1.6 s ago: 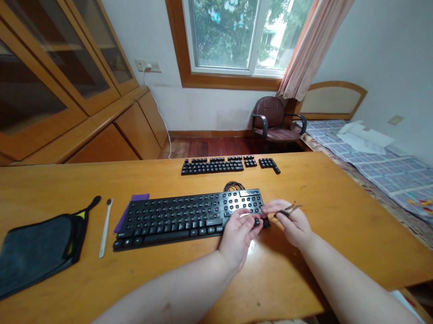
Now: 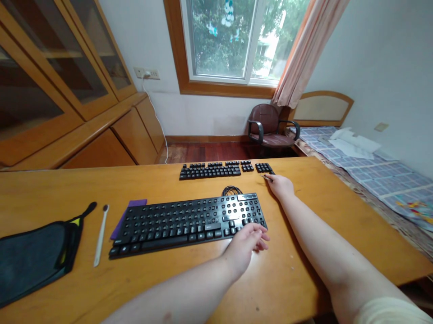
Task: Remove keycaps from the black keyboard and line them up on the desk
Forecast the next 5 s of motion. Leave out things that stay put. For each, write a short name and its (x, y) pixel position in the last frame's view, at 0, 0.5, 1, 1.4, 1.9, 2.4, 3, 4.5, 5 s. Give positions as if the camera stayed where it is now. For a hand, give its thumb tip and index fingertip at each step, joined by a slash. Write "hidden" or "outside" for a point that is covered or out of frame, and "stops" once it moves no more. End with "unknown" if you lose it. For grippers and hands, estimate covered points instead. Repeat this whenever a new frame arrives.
black-handled wire keycap puller: (269, 179) (270, 176) (270, 175) (270, 175) (271, 175) (273, 172) (281, 197) (259, 215) (281, 209)
left hand: (262, 230)/(265, 233) (263, 232)/(265, 234) (264, 234)/(266, 234) (263, 234)/(266, 234) (264, 235)/(266, 234) (264, 236)/(266, 235) (264, 253)/(262, 226) (266, 255)/(258, 225) (267, 254)/(258, 224)
right hand: (267, 178)/(266, 175) (269, 177)/(268, 174) (271, 176)/(269, 173) (270, 177)/(269, 172) (271, 177)/(270, 172) (272, 174)/(274, 169) (287, 188)/(275, 193) (251, 220)/(249, 219) (268, 209)/(263, 210)

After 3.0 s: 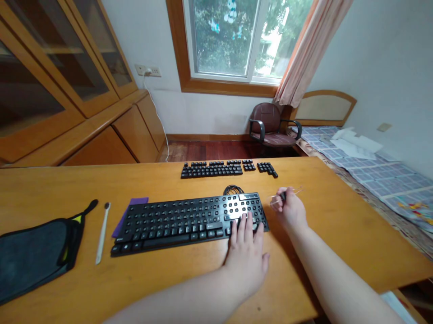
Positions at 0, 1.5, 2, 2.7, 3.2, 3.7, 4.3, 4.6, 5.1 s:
black-handled wire keycap puller: (283, 196) (261, 214) (283, 209) (270, 213) (268, 217) (267, 212) (268, 217) (268, 214) (267, 225)
black keycap: hidden hidden (265, 214) (256, 224) (252, 224) (251, 221) (252, 223) (252, 223) (248, 219)
left hand: (266, 253)/(263, 226) (268, 254)/(260, 225) (269, 254)/(260, 224) (259, 228)/(257, 220) (257, 225)/(253, 220) (255, 225)/(252, 215) (255, 225)/(252, 217) (255, 225)/(251, 218) (252, 223)/(247, 218)
right hand: (290, 188)/(277, 193) (253, 220)/(251, 219) (270, 209)/(265, 209) (259, 218)/(257, 223) (258, 223)/(253, 224) (258, 216)/(252, 218) (260, 223)/(252, 223) (261, 219)/(251, 221) (258, 228)/(248, 224)

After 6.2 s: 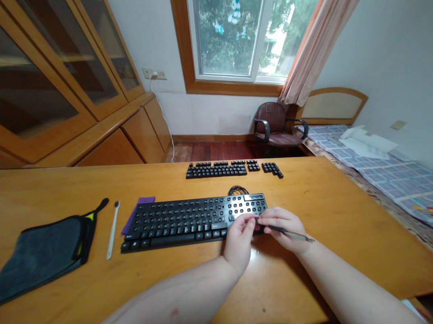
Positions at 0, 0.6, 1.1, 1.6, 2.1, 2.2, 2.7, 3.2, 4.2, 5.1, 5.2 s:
black-handled wire keycap puller: (279, 229) (274, 219) (274, 230) (283, 213) (270, 222) (270, 221) (279, 196) (280, 191) (275, 177) stops
black keycap: (256, 220) (251, 215) (251, 217) (254, 219) (255, 220) (256, 220) (271, 194) (273, 191) (270, 176) stops
right hand: (266, 230)/(258, 223) (262, 221)/(256, 218) (263, 234)/(254, 227) (273, 214)/(262, 210) (257, 226)/(256, 218) (256, 226)/(257, 219) (269, 200)/(268, 196) (273, 193)/(274, 187) (271, 177)/(271, 176) stops

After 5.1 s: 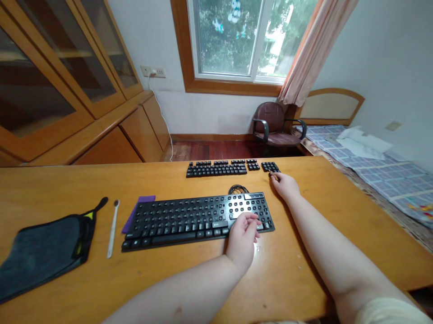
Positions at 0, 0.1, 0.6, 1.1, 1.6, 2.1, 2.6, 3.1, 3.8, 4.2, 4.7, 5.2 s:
black-handled wire keycap puller: (275, 177) (276, 177) (275, 177) (274, 177) (274, 177) (289, 173) (285, 174) (285, 174) (259, 199) (252, 204) (252, 209) (259, 217)
left hand: (256, 223)/(257, 219) (256, 222)/(256, 219) (256, 222)/(256, 219) (257, 222)/(257, 219) (257, 221)/(257, 219) (258, 221)/(257, 219) (257, 222)/(257, 219) (256, 222)/(257, 219) (274, 254)/(262, 222) stops
right hand: (272, 177)/(272, 175) (273, 177)/(272, 175) (273, 178)/(272, 177) (272, 177)/(272, 174) (272, 178)/(272, 172) (282, 173)/(286, 172) (279, 176)/(283, 175) (280, 175)/(284, 174) (256, 197)/(253, 203) (249, 206)/(248, 209) (246, 211)/(247, 213) (250, 219)/(259, 224)

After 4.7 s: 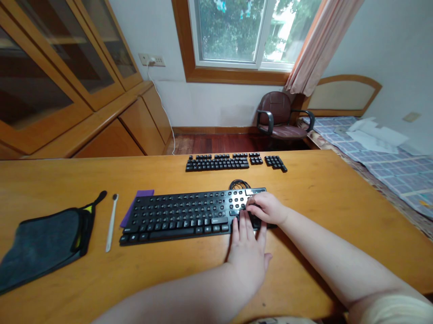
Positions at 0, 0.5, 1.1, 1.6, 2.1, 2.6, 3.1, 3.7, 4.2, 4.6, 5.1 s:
black-handled wire keycap puller: (254, 206) (261, 214) (257, 212) (259, 205) (262, 201) (273, 192) (270, 200) (272, 210) (270, 211) (270, 208) (270, 206)
black keycap: hidden hidden hidden (244, 208) (245, 207) (255, 201) (251, 210) (252, 216) (250, 212) stops
left hand: (273, 253)/(265, 219) (273, 253)/(263, 221) (273, 253)/(263, 222) (273, 253)/(265, 220) (274, 253)/(265, 220) (270, 238)/(258, 208) (253, 214)/(252, 206) (258, 216)/(256, 211) (255, 214)/(254, 205) (255, 213)/(250, 206) (247, 211)/(249, 208)
right hand: (247, 208)/(248, 210) (251, 216)/(260, 221) (246, 217)/(252, 220) (247, 208)/(254, 215) (251, 197)/(260, 208) (258, 190)/(263, 202) (253, 202)/(259, 207) (254, 210)/(259, 218) (251, 213)/(258, 220) (251, 210)/(258, 217) (252, 209)/(256, 217)

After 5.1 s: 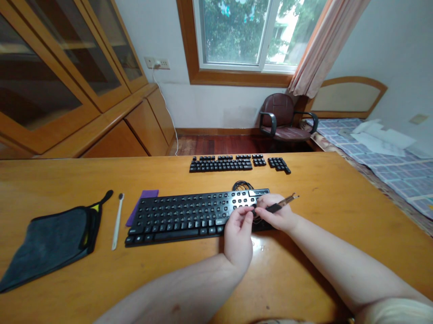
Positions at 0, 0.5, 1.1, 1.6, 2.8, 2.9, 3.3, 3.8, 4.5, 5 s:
black-handled wire keycap puller: (274, 208) (267, 204) (272, 185) (281, 174) (279, 171) (279, 171) (282, 170) (282, 169) (253, 203) (249, 214)
black keycap: (254, 212) (253, 214) (259, 189) (273, 179) (275, 170) stops
left hand: (251, 212)/(252, 209) (250, 210)/(247, 201) (244, 211)/(247, 207) (253, 217)/(255, 214) (258, 221)/(259, 217) (258, 221)/(259, 217) (258, 222)/(259, 217) (260, 225)/(262, 219) (284, 264)/(278, 231) (284, 265)/(276, 233)
right hand: (256, 210)/(260, 219) (259, 220)/(249, 212) (260, 195)/(260, 189) (273, 180)/(275, 178) (277, 173)/(276, 169) (277, 173)/(276, 168) (279, 172)/(279, 167) (279, 170)/(279, 166) (246, 207)/(245, 209) (241, 221)/(243, 221)

